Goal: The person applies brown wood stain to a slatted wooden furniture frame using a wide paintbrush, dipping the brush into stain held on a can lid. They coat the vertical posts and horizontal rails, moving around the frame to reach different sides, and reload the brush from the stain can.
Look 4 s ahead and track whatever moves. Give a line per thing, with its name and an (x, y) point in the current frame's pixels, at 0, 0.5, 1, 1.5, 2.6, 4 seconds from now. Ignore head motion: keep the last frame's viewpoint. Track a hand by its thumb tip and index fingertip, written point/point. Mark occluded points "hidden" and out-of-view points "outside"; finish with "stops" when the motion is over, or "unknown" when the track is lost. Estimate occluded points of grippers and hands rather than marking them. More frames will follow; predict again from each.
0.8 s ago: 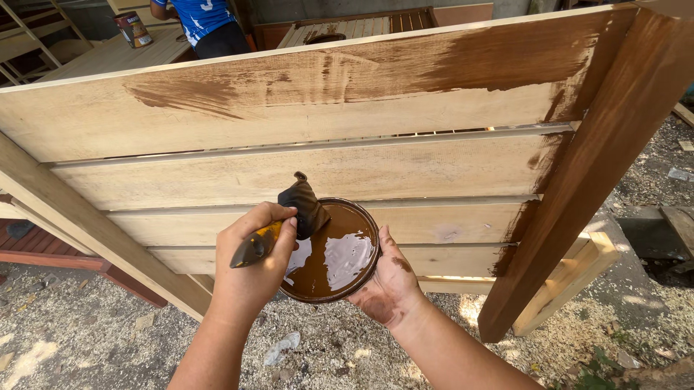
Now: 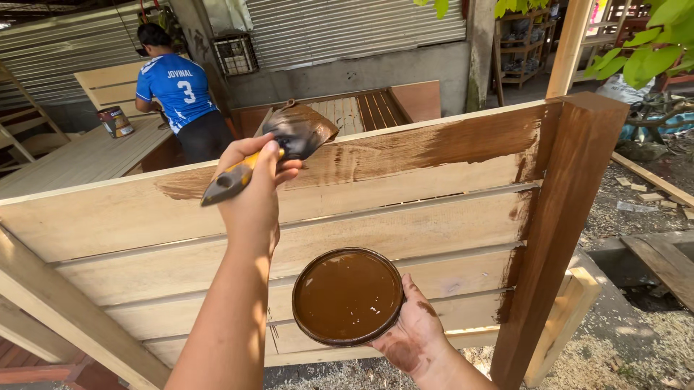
wide paintbrush with black and yellow handle: (271, 153) (177, 169) (64, 178) (255, 138) (448, 96) (400, 99)
round can lid holding brown stain: (347, 296) (322, 297) (298, 300) (351, 294) (473, 272) (496, 249)
left hand: (270, 146)/(271, 140) (180, 159)/(182, 159) (67, 168)/(66, 170) (262, 124)/(263, 129) (457, 83)/(455, 88) (402, 91)/(401, 97)
right hand: (409, 273)/(366, 276) (384, 280)/(343, 282) (356, 282)/(319, 284) (413, 281)/(372, 280) (547, 263)/(494, 261) (572, 244)/(517, 236)

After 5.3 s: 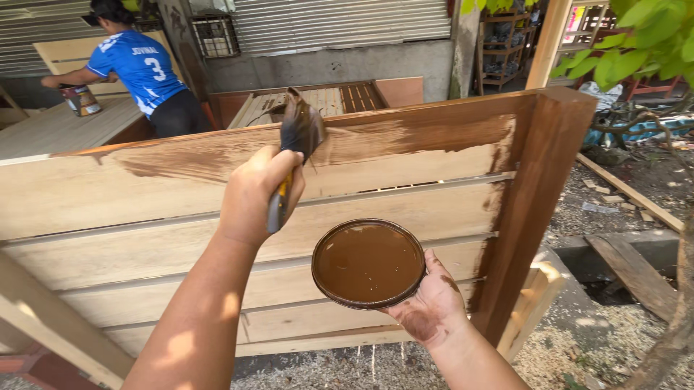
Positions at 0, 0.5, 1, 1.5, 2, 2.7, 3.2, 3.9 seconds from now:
wide paintbrush with black and yellow handle: (291, 157) outside (2, 143) outside outside outside outside outside
round can lid holding brown stain: (368, 263) (248, 281) (195, 276) (166, 278) (141, 280) (95, 299) (76, 298) (68, 297)
left hand: (299, 168)/(297, 160) outside (8, 132)/(7, 134) outside outside outside outside outside
right hand: (429, 248)/(386, 244) (307, 267)/(267, 262) (253, 260)/(220, 258) (223, 260)/(185, 261) (197, 260)/(161, 264) (157, 268)/(122, 280) (134, 274)/(105, 280) (119, 282)/(95, 279)

